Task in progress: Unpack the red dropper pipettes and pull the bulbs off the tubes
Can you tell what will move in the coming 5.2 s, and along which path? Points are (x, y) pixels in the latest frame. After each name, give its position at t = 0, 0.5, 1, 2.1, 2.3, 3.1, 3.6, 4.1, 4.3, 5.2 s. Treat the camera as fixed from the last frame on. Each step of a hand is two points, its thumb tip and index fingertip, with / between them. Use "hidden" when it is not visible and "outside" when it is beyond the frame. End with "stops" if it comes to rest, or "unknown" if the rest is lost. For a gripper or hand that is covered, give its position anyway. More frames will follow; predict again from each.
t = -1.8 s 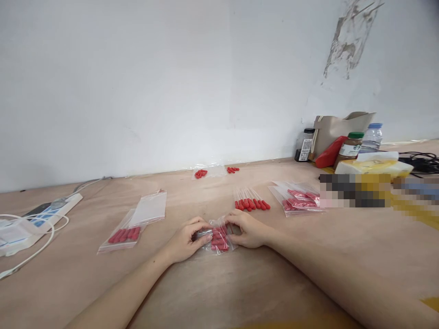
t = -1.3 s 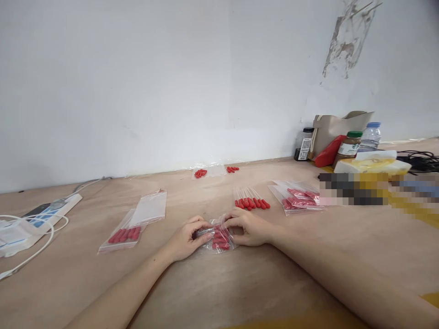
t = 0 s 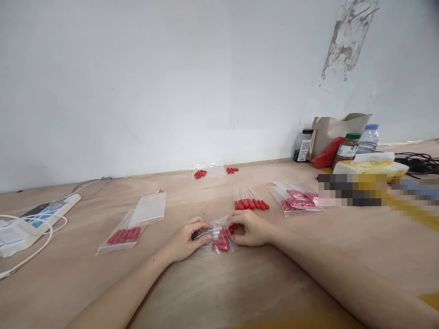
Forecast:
pair of red-bulb pipettes: (226, 229) (229, 226) (233, 214) hidden hidden (229, 200) (228, 203) stops
bunch of red-bulb pipettes: (218, 245) (218, 245) (218, 245) (218, 245) (218, 245) (218, 245) (218, 245) (220, 242) (221, 241) (221, 232)
left hand: (211, 235)/(215, 230) (211, 236)/(214, 231) (210, 236)/(214, 228) (210, 237)/(220, 230) (210, 238)/(220, 231) (211, 238)/(220, 231) (211, 240)/(220, 230) (214, 250)/(222, 228) (217, 250)/(224, 228) (216, 236)/(221, 223)
right hand: (236, 238)/(227, 233) (241, 231)/(228, 225) (239, 213)/(237, 208) (232, 200)/(224, 199) (230, 207)/(225, 205) (227, 211)/(227, 210) (232, 213)/(231, 214) (232, 235)/(228, 235) (232, 233)/(224, 232) (231, 237)/(220, 225)

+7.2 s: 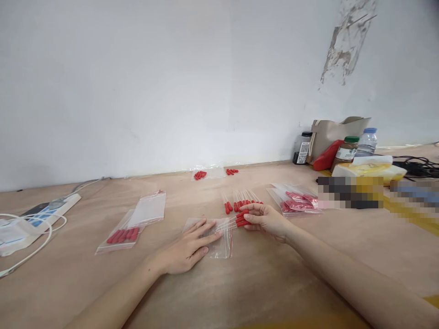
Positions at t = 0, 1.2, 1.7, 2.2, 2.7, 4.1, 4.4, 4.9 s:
clear zip bag: (211, 238) (200, 244) (200, 244) (195, 241) (194, 240) (149, 210) stops
clear zip bag: (121, 233) (121, 233) (121, 233) (121, 233) (121, 233) (159, 280) (210, 248) (214, 247)
bunch of red-bulb pipettes: (238, 220) (231, 204) stops
right hand: (242, 215)/(241, 211) (231, 209)/(223, 205) (244, 211)/(240, 210) (246, 228)/(240, 230) (249, 227)/(244, 229) (247, 228)/(242, 229) (244, 234)/(239, 234) (239, 235)/(245, 237)

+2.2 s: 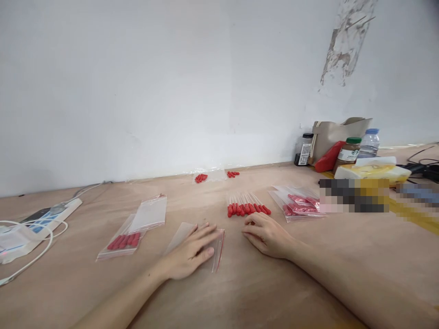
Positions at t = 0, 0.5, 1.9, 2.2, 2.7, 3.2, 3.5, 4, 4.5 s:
clear zip bag: (197, 247) (197, 245) (150, 215) stops
clear zip bag: (122, 239) (122, 239) (161, 288) (213, 254) (217, 253) (216, 252) (218, 255) stops
left hand: (212, 249)/(222, 231) (208, 230)/(206, 229) (158, 284)/(158, 285) (221, 268)/(223, 254) (230, 269)/(235, 232) (229, 248)/(232, 227) (235, 241)/(242, 241) (235, 245)/(237, 246) (232, 244)/(232, 245)
right hand: (249, 233)/(243, 235) (252, 231)/(246, 233) (250, 232)/(245, 234) (247, 239)/(242, 239) (242, 240)/(248, 242) (240, 248)/(241, 255) (237, 250)/(244, 257) (239, 245)/(246, 255) (239, 238)/(244, 253)

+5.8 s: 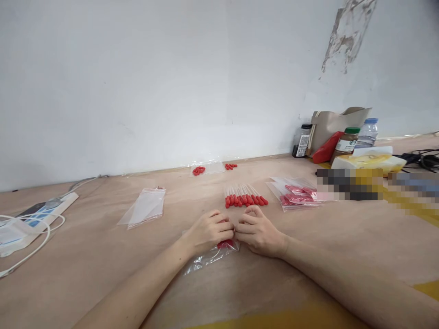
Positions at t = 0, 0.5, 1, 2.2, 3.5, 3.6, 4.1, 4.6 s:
clear zip bag: (213, 249) (209, 245) (213, 238) (210, 235) (200, 238) stops
bunch of red-bulb pipettes: hidden hidden (220, 236) (224, 229) (219, 191) (214, 194) (221, 201) (221, 201)
left hand: (231, 231)/(227, 237) (221, 222)/(224, 227) (210, 250)/(216, 225) (208, 238)/(214, 224) (210, 200)/(209, 205) (215, 194)/(212, 201) (220, 197)/(217, 198) (220, 199)/(214, 194)
right hand: (240, 229)/(242, 238) (240, 239)/(237, 238) (236, 230)/(228, 231) (235, 236)/(229, 232) (222, 191)/(219, 192) (217, 195)/(213, 196) (224, 204)/(226, 200) (245, 208)/(244, 210)

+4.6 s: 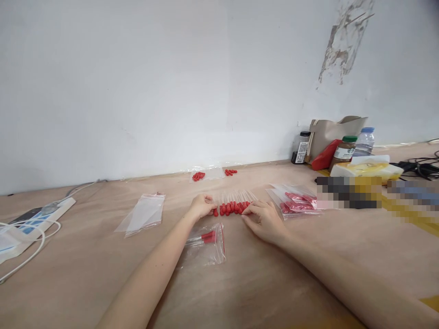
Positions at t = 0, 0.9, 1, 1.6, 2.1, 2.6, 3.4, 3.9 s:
clear zip bag: (202, 247) (204, 245) (206, 246) (205, 249) (196, 247) (192, 249) (149, 215) (138, 224)
pair of red-bulb pipettes: (205, 238) (210, 238) (212, 237) (226, 242) (234, 234) (246, 208) (215, 203) (214, 206)
left hand: (220, 206)/(215, 200) (210, 254)/(214, 230) (212, 256)/(216, 230) (213, 260)/(217, 231) (204, 257)/(208, 234) (213, 256)/(220, 235) (142, 208)/(137, 211) (156, 211)/(154, 205)
right hand: (246, 215)/(245, 217) (222, 241)/(223, 244) (222, 243)/(222, 242) (231, 246)/(233, 240) (239, 242)/(239, 232) (255, 200)/(251, 197) (214, 204)/(208, 204) (212, 214)/(211, 212)

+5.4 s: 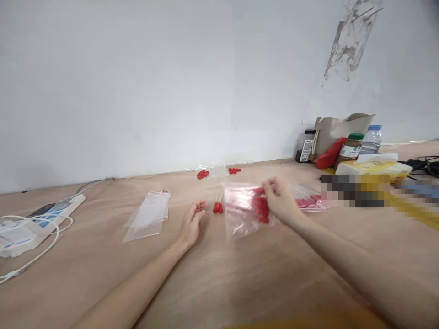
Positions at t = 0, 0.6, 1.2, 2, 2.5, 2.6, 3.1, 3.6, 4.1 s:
zip bag of red pipettes: (247, 210) (216, 251) (219, 257) (214, 257) (214, 253) (211, 253) (216, 251) stops
left hand: (203, 210)/(206, 203) (214, 255)/(220, 234) (232, 240)/(241, 239) (228, 236)/(228, 239) (227, 236)/(225, 240) (224, 233)/(226, 237) (214, 244)/(221, 230) (213, 257)/(219, 234) (212, 258)/(218, 233)
right hand: (262, 181)/(264, 187) (230, 241)/(231, 228) (231, 245)/(239, 226) (239, 243)/(235, 250) (237, 242)/(240, 249) (240, 247)/(241, 253) (235, 244)/(227, 242) (228, 246)/(223, 240) (231, 244)/(225, 242)

